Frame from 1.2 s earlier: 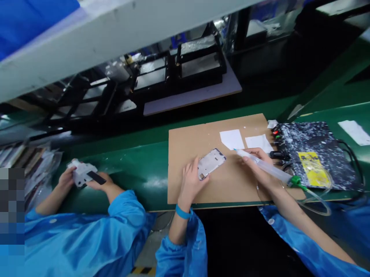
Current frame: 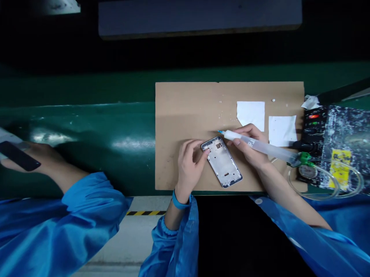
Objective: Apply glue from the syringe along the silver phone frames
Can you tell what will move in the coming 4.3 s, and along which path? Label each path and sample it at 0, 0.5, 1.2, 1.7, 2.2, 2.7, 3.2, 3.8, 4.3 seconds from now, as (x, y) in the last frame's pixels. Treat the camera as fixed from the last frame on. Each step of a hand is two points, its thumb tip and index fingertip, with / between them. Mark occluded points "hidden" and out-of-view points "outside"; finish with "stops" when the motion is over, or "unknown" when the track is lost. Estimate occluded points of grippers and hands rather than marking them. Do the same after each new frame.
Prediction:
translucent glue syringe with blue tip: (259, 146) (256, 155) (255, 156) (256, 155) (257, 154) stops
left hand: (206, 149)/(203, 144) (214, 150)/(207, 142) stops
right hand: (231, 140)/(234, 136) (224, 152)/(230, 149) (221, 151)/(227, 148) (222, 151)/(229, 147) (223, 149)/(232, 149) stops

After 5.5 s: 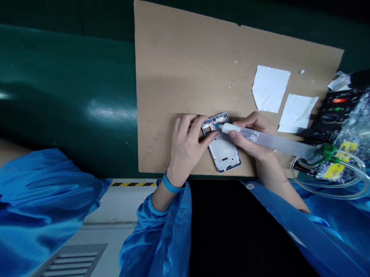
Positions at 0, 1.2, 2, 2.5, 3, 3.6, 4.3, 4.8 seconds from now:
translucent glue syringe with blue tip: (269, 141) (268, 140) (271, 139) (263, 136) (260, 135) (275, 136) (312, 144) (282, 135)
silver phone frame: (221, 142) (220, 143) (222, 145) (229, 159) (227, 161) (232, 169) hidden hidden
left hand: (215, 130)/(208, 119) (214, 130)/(209, 120) (215, 130)/(209, 120) (213, 129)/(207, 120) (214, 129)/(208, 120) (220, 134)/(206, 115) (201, 74)/(183, 41) (192, 75)/(181, 57)
right hand: (226, 134)/(235, 130) (225, 135)/(234, 129) (229, 133)/(237, 127) (225, 131)/(232, 126) (223, 131)/(230, 126) (244, 125)/(247, 122) (308, 114)/(293, 116) (273, 122)/(271, 112)

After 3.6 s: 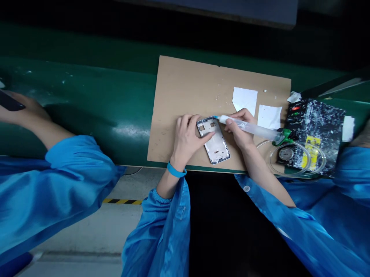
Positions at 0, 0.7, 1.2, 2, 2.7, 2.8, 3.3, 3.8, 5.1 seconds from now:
translucent glue syringe with blue tip: (249, 128) (277, 133) (258, 131) (252, 132) (255, 134) (255, 137) (253, 138) (252, 139) (256, 137)
silver phone frame: (213, 140) (244, 6) stops
silver phone frame: hidden hidden hidden hidden hidden hidden (56, 34) (65, 34) (212, 124)
left hand: (212, 132)/(201, 118) (196, 90)/(185, 73) (191, 92)/(184, 82) (173, 76)/(178, 80) (181, 77)/(179, 84) (184, 81)/(180, 79) (174, 91)/(177, 93) (111, 60)/(82, 43) (201, 112)/(199, 98)
right hand: (225, 119)/(230, 121) (263, 109)/(260, 114) (247, 119)/(247, 114) (239, 120)/(239, 120) (242, 122)/(242, 120) (241, 123)/(241, 122) unknown

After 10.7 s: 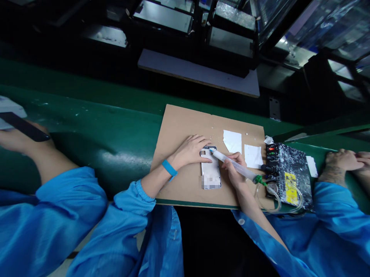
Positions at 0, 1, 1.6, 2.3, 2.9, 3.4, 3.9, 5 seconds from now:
translucent glue syringe with blue tip: (234, 165) (234, 165) (234, 165) (233, 165) (232, 165) (231, 164) (232, 165) (251, 170)
silver phone frame: (210, 168) (210, 168) (211, 168) (211, 167) (210, 168) (210, 168) (210, 168) (200, 138)
left hand: (211, 162)/(211, 146) (211, 162)/(211, 145) (211, 162)/(211, 146) (211, 161)/(212, 146) (210, 162)/(211, 146) (210, 162)/(212, 146) (210, 163)/(211, 146) (195, 136)/(186, 116)
right hand: (224, 158)/(229, 161) (223, 158)/(230, 162) (223, 158)/(228, 162) (222, 158)/(228, 162) (222, 159)/(227, 161) (222, 160)/(227, 161) (222, 158)/(227, 161) (243, 161)/(240, 164)

